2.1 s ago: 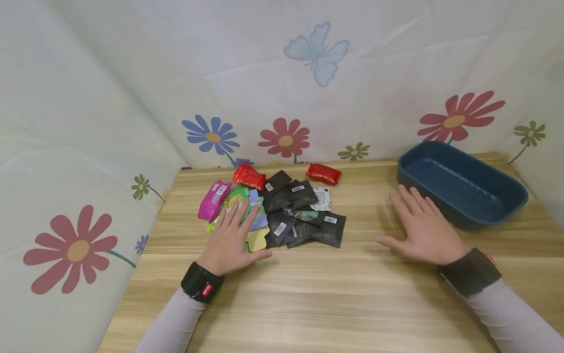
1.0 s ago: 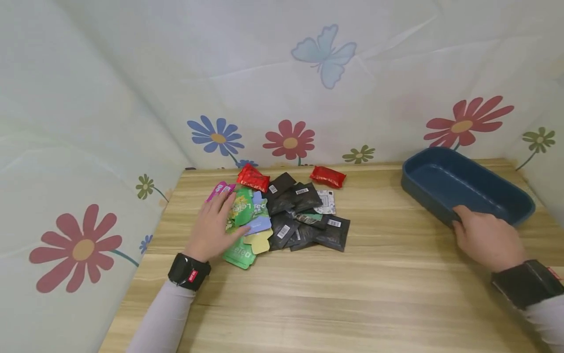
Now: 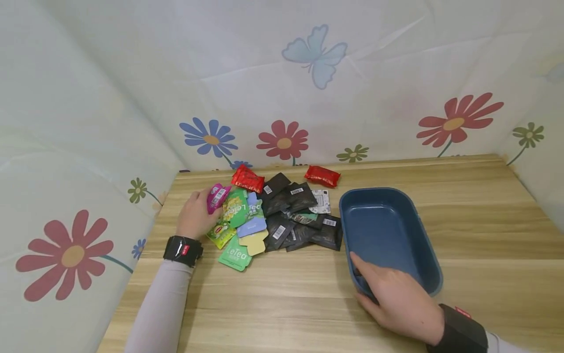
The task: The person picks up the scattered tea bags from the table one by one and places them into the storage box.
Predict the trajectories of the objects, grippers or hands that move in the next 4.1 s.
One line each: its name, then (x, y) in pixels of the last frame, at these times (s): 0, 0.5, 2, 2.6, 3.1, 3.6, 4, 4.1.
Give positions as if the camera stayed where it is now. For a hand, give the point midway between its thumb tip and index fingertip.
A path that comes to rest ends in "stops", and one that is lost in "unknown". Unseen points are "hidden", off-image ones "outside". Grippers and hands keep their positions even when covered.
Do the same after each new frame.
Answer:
dark blue storage box: (388, 241) (373, 247) (376, 255) stops
magenta tea packet: (216, 198) (216, 198) (371, 214) (374, 226) stops
red foil tea packet: (248, 180) (248, 180) (248, 180) (248, 180) (255, 184) (254, 184) (258, 182) (261, 181)
left hand: (223, 197) (221, 198) (365, 212) (328, 190) (268, 181) (260, 184) (265, 181) (268, 181)
right hand: (355, 272) (351, 269) (397, 223) stops

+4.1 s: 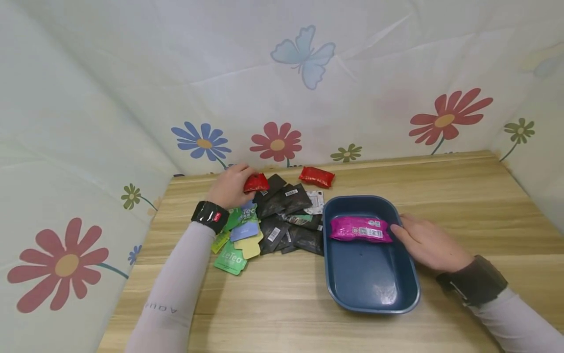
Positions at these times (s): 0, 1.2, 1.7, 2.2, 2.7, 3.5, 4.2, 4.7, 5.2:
red foil tea packet: (256, 183) (370, 251) (356, 266) stops
red foil tea packet: (316, 176) (316, 176) (316, 176) (316, 176) (322, 178) (321, 177) (358, 213) (379, 261) (369, 285)
left hand: (262, 183) (373, 250) (355, 213) (328, 175) (324, 176) (322, 178) (359, 214) (380, 259) (370, 248)

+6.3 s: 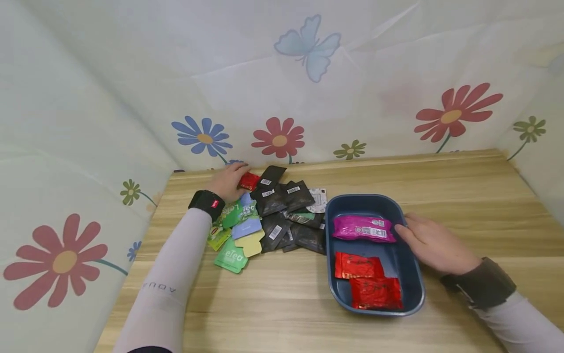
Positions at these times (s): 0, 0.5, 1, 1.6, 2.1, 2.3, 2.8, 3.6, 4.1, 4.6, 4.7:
red foil tea packet: (248, 180) (250, 179) (266, 175) (340, 211) (380, 250) (381, 253) (382, 260) stops
green LeTea pouch with yellow print: (230, 215) (230, 215) (230, 215) (230, 215) (230, 215) (230, 215) (230, 215) (230, 215) (228, 200) stops
left hand: (254, 178) (254, 178) (270, 177) (342, 211) (379, 247) (388, 250) (366, 230) (237, 191) (235, 198) stops

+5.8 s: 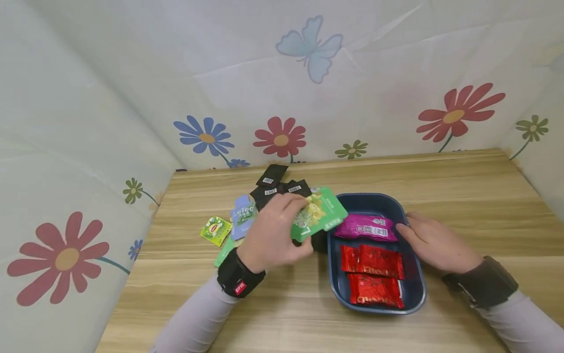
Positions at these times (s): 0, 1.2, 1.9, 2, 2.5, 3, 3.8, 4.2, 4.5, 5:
green LeTea pouch with yellow print: (317, 213) (378, 281) stops
light blue LeTea pouch: (244, 215) (244, 215) (244, 215) (244, 215) (249, 211) (249, 211) (298, 215) (348, 232) (358, 232) (360, 246)
left hand: (312, 219) (363, 250) (272, 212) (265, 211) (260, 213) (260, 212) (309, 222) (357, 240) (370, 240) (347, 233)

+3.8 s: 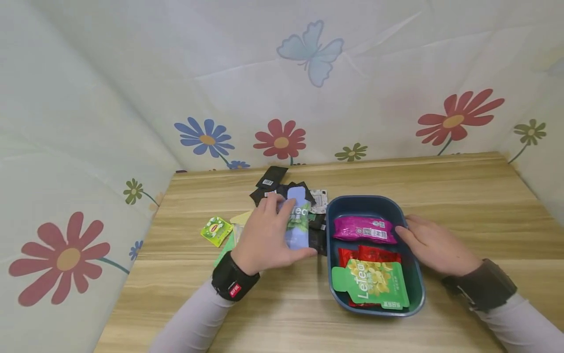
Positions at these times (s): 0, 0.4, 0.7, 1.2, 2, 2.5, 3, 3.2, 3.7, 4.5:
light blue LeTea pouch: (298, 218) (348, 235) (359, 235) (365, 254) stops
pale yellow LeTea pouch: (241, 220) (241, 220) (241, 220) (241, 220) (241, 220) (252, 235) (252, 235) (251, 235) (252, 229) (341, 222)
left hand: (308, 225) (356, 243) (368, 244) (346, 237) (263, 228) (261, 232) (261, 233) (262, 234) (262, 228) (348, 223)

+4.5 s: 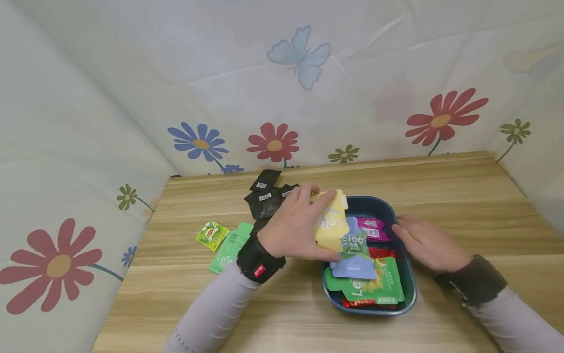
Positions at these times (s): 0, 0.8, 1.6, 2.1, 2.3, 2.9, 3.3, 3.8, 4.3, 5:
pale yellow LeTea pouch: (331, 221) (375, 229) (375, 237) stops
light green LeTea pouch: (231, 249) (231, 249) (231, 249) (231, 249) (231, 249) (235, 248) (234, 248) (234, 247) (249, 234) (349, 213)
left hand: (340, 223) (381, 232) (348, 233) (266, 235) (255, 242) (242, 250) (239, 250) (232, 255) (245, 237) (332, 215)
right hand: (391, 221) (398, 235) (399, 238) stops

